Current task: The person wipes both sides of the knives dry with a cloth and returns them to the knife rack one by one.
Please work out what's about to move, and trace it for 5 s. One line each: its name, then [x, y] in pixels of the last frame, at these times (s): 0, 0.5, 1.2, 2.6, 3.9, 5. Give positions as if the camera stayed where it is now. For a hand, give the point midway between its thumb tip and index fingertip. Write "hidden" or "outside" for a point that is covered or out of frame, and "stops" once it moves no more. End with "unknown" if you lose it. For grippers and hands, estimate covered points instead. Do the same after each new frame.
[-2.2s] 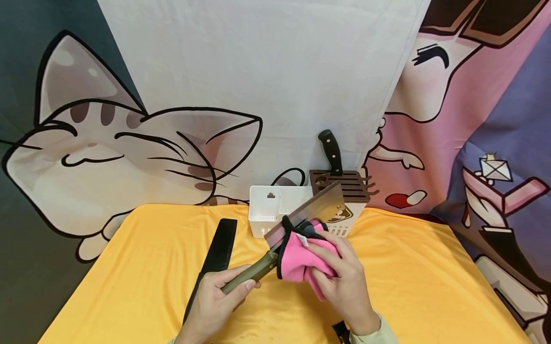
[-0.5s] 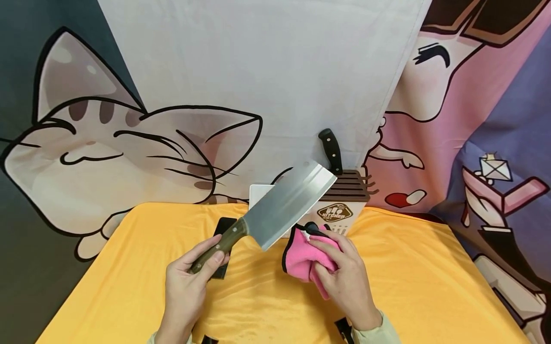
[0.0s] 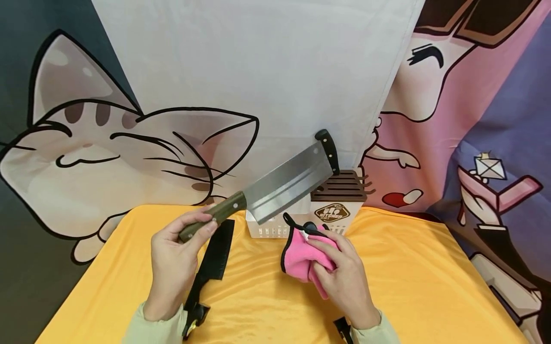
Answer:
steel cleaver with olive wooden handle: [270, 194] [279, 178] [295, 171] [340, 164] [349, 173] [345, 175]
left hand: [211, 222] [213, 181] [246, 152] [348, 133] [355, 167] [239, 212]

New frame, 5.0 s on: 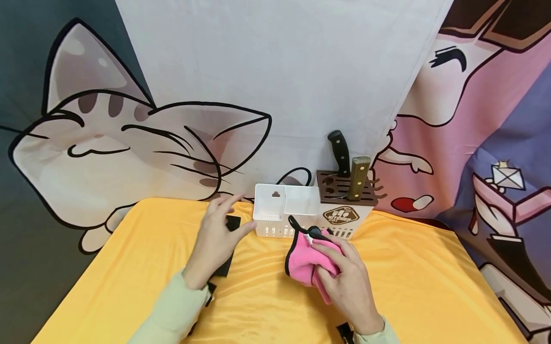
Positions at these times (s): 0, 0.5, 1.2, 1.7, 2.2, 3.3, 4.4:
all-black kitchen knife: [223, 266] [223, 266] [216, 262] [215, 258] [214, 254] [255, 243] [295, 249]
pink cloth with black trim: [309, 257] [309, 257] [309, 256] [310, 256] [310, 256] [304, 264] [280, 289]
left hand: [249, 210] [204, 263] [200, 295] [196, 286] [194, 279] [224, 275] [254, 292]
right hand: [315, 254] [315, 254] [315, 254] [315, 254] [316, 254] [313, 262] [281, 287]

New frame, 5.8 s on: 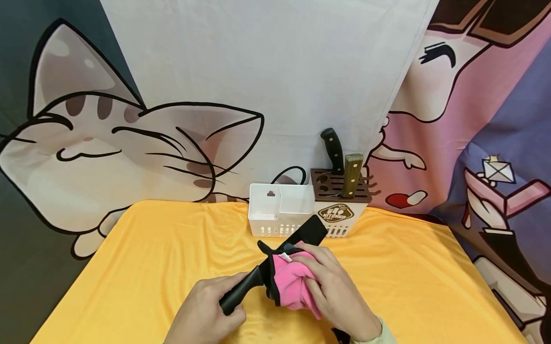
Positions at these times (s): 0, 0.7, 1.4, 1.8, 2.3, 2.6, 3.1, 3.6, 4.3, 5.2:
all-black kitchen knife: [277, 260] [271, 264] [269, 276] [268, 271] [270, 261] [271, 259] [280, 261] [270, 272] [272, 271] [266, 269]
pink cloth with black trim: [293, 279] [295, 278] [310, 263] [319, 257] [300, 280] [292, 292] [283, 299] [290, 280] [298, 285] [288, 283]
right hand: [295, 267] [300, 269] [316, 253] [326, 249] [304, 270] [295, 285] [284, 286] [295, 266] [303, 274] [298, 263]

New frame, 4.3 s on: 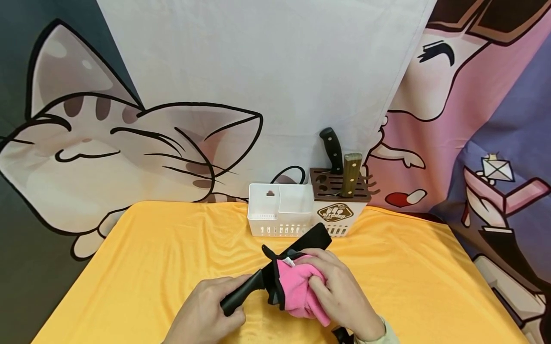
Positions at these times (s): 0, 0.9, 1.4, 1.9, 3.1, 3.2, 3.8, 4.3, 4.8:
all-black kitchen knife: [271, 270] [265, 269] [271, 269] [254, 280] [268, 257] [269, 257] [273, 256] [268, 247] [260, 243]
pink cloth with black trim: [297, 285] [288, 283] [309, 263] [280, 280] [322, 251] [326, 248] [331, 247] [330, 245] [327, 246]
left hand: [246, 295] [245, 293] [244, 292] [248, 293] [234, 286] [235, 287] [237, 283] [234, 280] [229, 277]
right hand: [302, 274] [297, 263] [320, 250] [278, 277] [328, 241] [333, 238] [342, 234] stops

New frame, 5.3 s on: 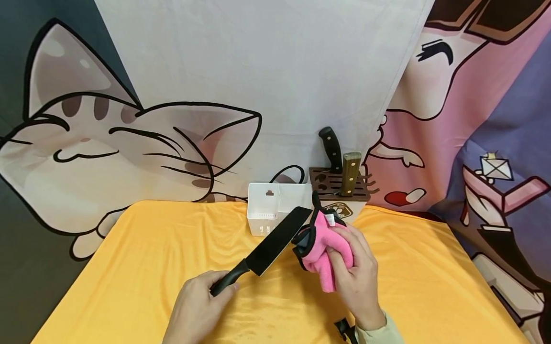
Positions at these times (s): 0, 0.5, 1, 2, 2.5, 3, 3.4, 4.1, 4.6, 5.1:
all-black kitchen knife: [266, 251] [267, 246] [270, 247] [267, 272] [274, 267] [276, 265] [273, 259] [281, 244] [269, 269] [275, 268]
pink cloth with black trim: [322, 247] [309, 251] [286, 273] [292, 270] [317, 249] [323, 246] [307, 253] [286, 279] [293, 273] [315, 253]
left hand: [236, 282] [247, 297] [251, 304] [256, 304] stops
right hand: [330, 238] [320, 248] [287, 271] [295, 261] [321, 242] [327, 238] [311, 248] [288, 276] [296, 266] [320, 246]

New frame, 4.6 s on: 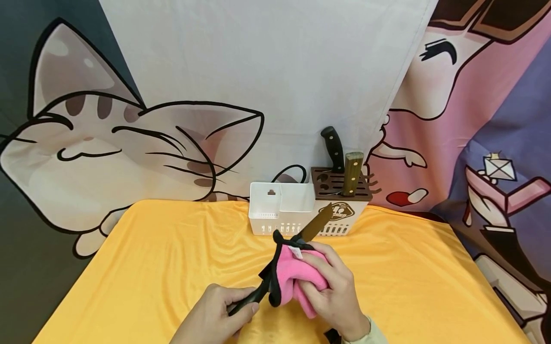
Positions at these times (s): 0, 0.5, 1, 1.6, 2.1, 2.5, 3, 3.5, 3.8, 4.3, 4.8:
all-black kitchen knife: [270, 269] [277, 267] [273, 259] [264, 243] [258, 203] [275, 168] [300, 155] [306, 154] [317, 148] [332, 141] [350, 141]
pink cloth with black trim: [295, 272] [317, 252] [324, 246] [335, 256] [375, 253] [397, 239] [410, 235] [405, 239] [396, 237] stops
left hand: [261, 306] [258, 305] [245, 294] [223, 254] [217, 201] [240, 158] [279, 139] [290, 134] [305, 122] [333, 101] [365, 105]
right hand: [298, 265] [322, 246] [330, 238] [341, 246] [383, 242] [407, 224] [416, 219] [406, 229] [400, 231] stops

